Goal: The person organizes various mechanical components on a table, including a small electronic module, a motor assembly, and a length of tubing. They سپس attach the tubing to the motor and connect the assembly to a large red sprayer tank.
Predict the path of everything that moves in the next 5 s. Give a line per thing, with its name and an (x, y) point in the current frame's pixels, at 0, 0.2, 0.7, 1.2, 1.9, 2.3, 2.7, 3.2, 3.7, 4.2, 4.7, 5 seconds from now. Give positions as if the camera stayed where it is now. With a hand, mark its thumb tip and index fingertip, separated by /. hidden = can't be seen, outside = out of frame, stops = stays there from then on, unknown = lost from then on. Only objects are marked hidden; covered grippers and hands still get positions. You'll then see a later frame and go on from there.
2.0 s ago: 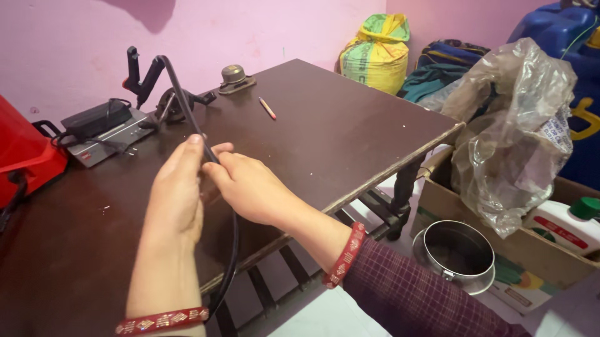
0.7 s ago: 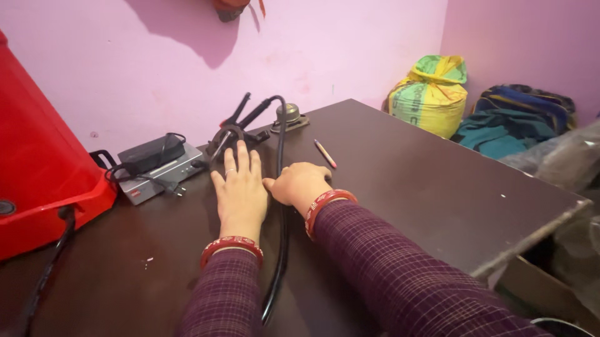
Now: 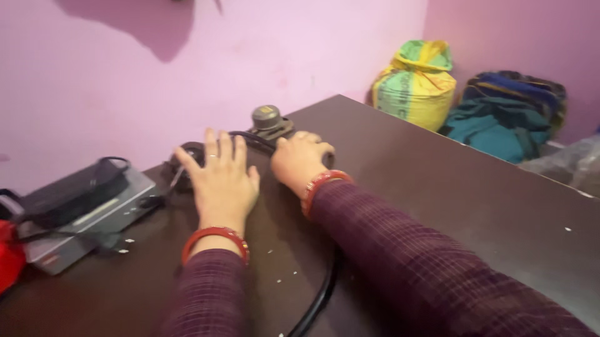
black hand-crank wheel assembly: (187, 164) (193, 167) (187, 169) (191, 168) (193, 172) (189, 171) (198, 180) (203, 202) (209, 203) (229, 222) (263, 248) (248, 255)
small round metal motor with yellow label: (269, 123) (269, 123) (269, 123) (266, 116) (273, 121) (279, 131) (309, 150) (350, 196) (353, 198) (357, 211) (349, 262) (374, 306)
tan pen with pink end: hidden hidden hidden (308, 146) (315, 138) (323, 149) (345, 163) (365, 198) (362, 203) (366, 213) (417, 301) hidden
left hand: (251, 168)/(237, 136) (254, 172)/(241, 144) (249, 174)/(244, 150) (251, 176)/(243, 150) (247, 177)/(242, 151) (239, 169)/(239, 153) (245, 181)/(241, 179) (249, 210)/(251, 195) (241, 208)/(242, 189) (261, 222)/(262, 192) (272, 269)/(273, 260) (268, 296)/(269, 273)
right hand: (283, 155)/(286, 142) (283, 152)/(297, 150) (280, 152)/(284, 152) (257, 130)/(252, 107) (267, 130)/(260, 115) (270, 137)/(266, 126) (288, 151)/(287, 141) (305, 192)/(308, 169) (306, 198)/(310, 171) (308, 214)/(311, 181) (312, 260)/(329, 227) (331, 309)/(337, 234)

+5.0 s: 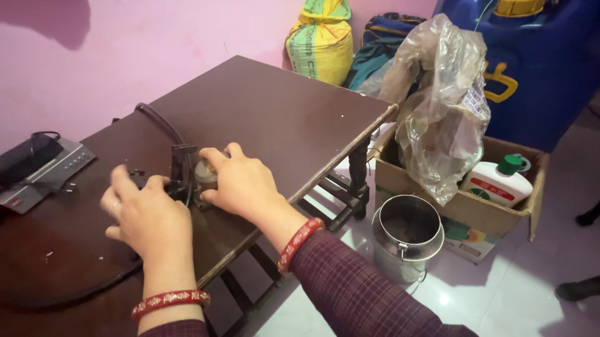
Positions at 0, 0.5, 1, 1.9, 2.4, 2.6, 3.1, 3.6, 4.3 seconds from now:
black hand-crank wheel assembly: (155, 183) (152, 187) (151, 193) (152, 194) (143, 189) (134, 178) (185, 157) (330, 129) outside
small round metal motor with yellow label: (207, 178) (211, 179) (211, 184) (203, 186) (205, 182) (208, 179) (227, 154) (345, 137) outside
left hand: (171, 205)/(169, 190) (172, 210)/(165, 190) (175, 201)/(158, 195) (176, 187)/(129, 193) (169, 181)/(123, 186) (166, 185)/(112, 176) (214, 173)/(175, 146) (349, 162)/(329, 119) outside
right hand: (207, 199)/(206, 152) (205, 201)/(208, 154) (210, 212)/(209, 162) (205, 218)/(200, 160) (204, 211)/(203, 157) (210, 207)/(209, 153) (232, 187)/(230, 132) (361, 176)/(359, 125) outside

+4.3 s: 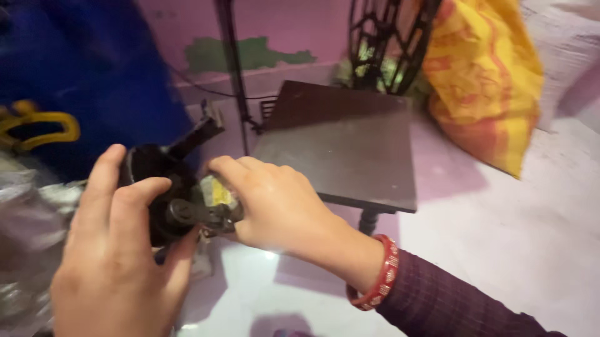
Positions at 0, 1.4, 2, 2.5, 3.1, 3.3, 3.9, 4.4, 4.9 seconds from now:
black hand-crank wheel assembly: (169, 195) (343, 150) (340, 144) (333, 136) (320, 131) (320, 131) hidden hidden hidden
small round metal motor with yellow label: (218, 197) (358, 141) (364, 131) (364, 131) (364, 131) (364, 131) hidden hidden hidden
tan pen with pink end: hidden (438, 175) (397, 149) (396, 171) (396, 171) (396, 171) hidden hidden hidden
left hand: (192, 232)/(159, 181) (353, 180)/(347, 121) (355, 184)/(352, 124) (341, 175)/(352, 128) (247, 165)/(245, 137) (119, 227)/(101, 191) unknown
right hand: (213, 228)/(212, 168) (365, 137)/(376, 116) (372, 176)/(366, 168) (359, 173)/(352, 171) (252, 156)/(253, 152) (105, 219)/(99, 203) unknown

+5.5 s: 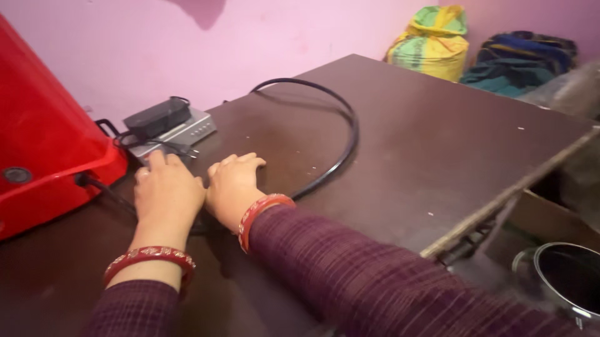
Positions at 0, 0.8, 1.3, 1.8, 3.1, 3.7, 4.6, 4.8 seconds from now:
silver electronic box with black power adapter: (169, 127) (161, 119) (164, 116) (162, 128) (209, 173) (249, 212) (229, 200) (236, 194)
left hand: (197, 178)/(172, 163) (178, 157)/(146, 137) (167, 147)/(153, 138) (170, 157)/(162, 152) (197, 205)/(196, 190) (222, 224)/(221, 206) (241, 208)/(184, 194) (240, 199)/(187, 190)
right hand: (196, 182)/(222, 171) (188, 164)/(187, 135) (190, 156)/(196, 131) (194, 168)/(193, 134) (209, 207)/(216, 179) (235, 228)/(241, 204) (251, 218)/(243, 136) (248, 219)/(248, 135)

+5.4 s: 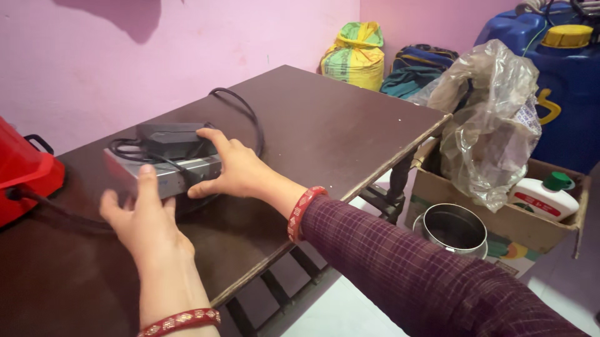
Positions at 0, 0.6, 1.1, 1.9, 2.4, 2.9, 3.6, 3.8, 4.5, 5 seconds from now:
silver electronic box with black power adapter: (169, 157) (183, 149) (294, 125) outside outside outside outside outside outside outside
left hand: (150, 171)/(113, 185) (156, 167)/(163, 167) (244, 136)/(242, 136) (483, 175)/(474, 173) (573, 250)/(558, 240) outside/(592, 246) outside outside outside outside
right hand: (195, 197)/(206, 130) (201, 196)/(205, 123) (286, 173)/(300, 95) (511, 222)/(571, 153) (587, 295)/outside outside outside outside outside outside

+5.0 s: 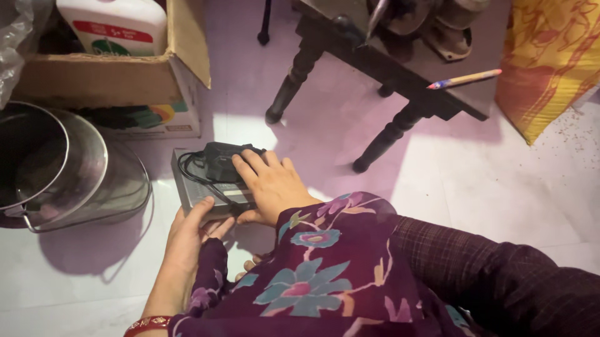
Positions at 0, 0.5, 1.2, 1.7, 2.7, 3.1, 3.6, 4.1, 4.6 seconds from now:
silver electronic box with black power adapter: (220, 177) (203, 164) (206, 156) (139, 221) hidden hidden hidden hidden hidden
left hand: (207, 199)/(213, 195) (181, 184)/(178, 186) (191, 184)/(198, 187) outside unknown
right hand: (245, 223)/(238, 157) (221, 208)/(206, 152) (213, 200)/(188, 158) outside unknown

